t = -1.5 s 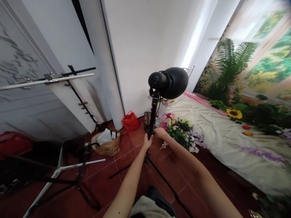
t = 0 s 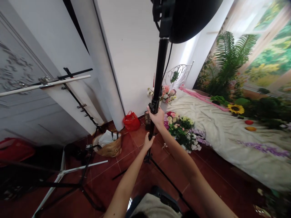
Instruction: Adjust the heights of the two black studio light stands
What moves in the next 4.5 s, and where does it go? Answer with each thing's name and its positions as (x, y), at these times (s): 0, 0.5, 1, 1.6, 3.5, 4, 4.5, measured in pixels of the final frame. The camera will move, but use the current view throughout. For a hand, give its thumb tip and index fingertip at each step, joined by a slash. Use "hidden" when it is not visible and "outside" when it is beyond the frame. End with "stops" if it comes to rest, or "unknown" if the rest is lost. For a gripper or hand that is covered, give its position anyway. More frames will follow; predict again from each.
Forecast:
black light stand with dome reflector lamp: (158, 85) (156, 92) (155, 95) (154, 95) stops
right hand: (148, 111)/(149, 112) (148, 119)/(150, 120) (147, 123)/(150, 124) (156, 131)/(157, 131) (160, 129)/(154, 132) unknown

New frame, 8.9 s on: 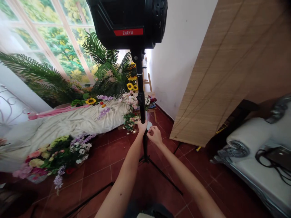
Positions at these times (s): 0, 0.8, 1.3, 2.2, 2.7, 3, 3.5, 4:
black light stand with ZHEYU LED light: (141, 94) (141, 82) (142, 109) stops
left hand: (146, 120)/(146, 122) (147, 128)/(145, 125) (147, 129)/(144, 123) (146, 127)/(144, 124) stops
right hand: (149, 132)/(150, 131) (136, 96)/(140, 87) (139, 122)/(142, 116) (146, 132)/(149, 130) (147, 132)/(147, 133) (145, 133)/(147, 133) (147, 130)/(149, 133) (146, 131)/(147, 133)

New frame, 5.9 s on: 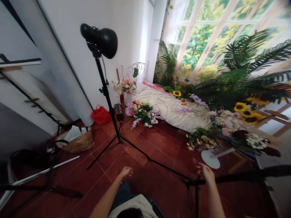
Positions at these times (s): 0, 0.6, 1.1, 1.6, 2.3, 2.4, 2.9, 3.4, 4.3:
black light stand with dome reflector lamp: (104, 84) (104, 84) (103, 78) (102, 76) (102, 77) (102, 77) (102, 76) (101, 76) (100, 71)
left hand: (132, 168)/(132, 170) (105, 122)/(105, 123) (110, 111)/(109, 107) (111, 108)/(110, 108) stops
right hand: (202, 163)/(199, 164) (119, 124)/(118, 126) (114, 111)/(112, 108) unknown

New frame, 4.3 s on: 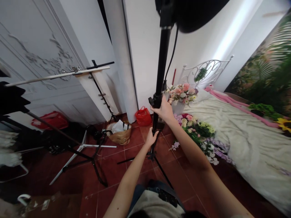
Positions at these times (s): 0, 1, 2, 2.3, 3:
black light stand with dome reflector lamp: (160, 82) (157, 107) stops
right hand: (151, 108)/(158, 98) (151, 129)/(155, 122) (161, 128)/(162, 126) (162, 129)/(162, 128) (161, 127)/(160, 127)

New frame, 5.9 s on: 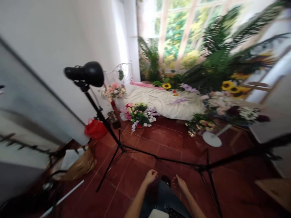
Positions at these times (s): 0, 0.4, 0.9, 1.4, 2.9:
black light stand with ZHEYU LED light: (252, 151) (252, 151) outside outside outside
left hand: (158, 172)/(157, 174) (193, 160)/(190, 161) (289, 146)/(279, 137) outside/(284, 143) outside/(287, 141)
right hand: (174, 172)/(174, 178) (214, 171)/(214, 172) outside outside (282, 137)/(289, 132)

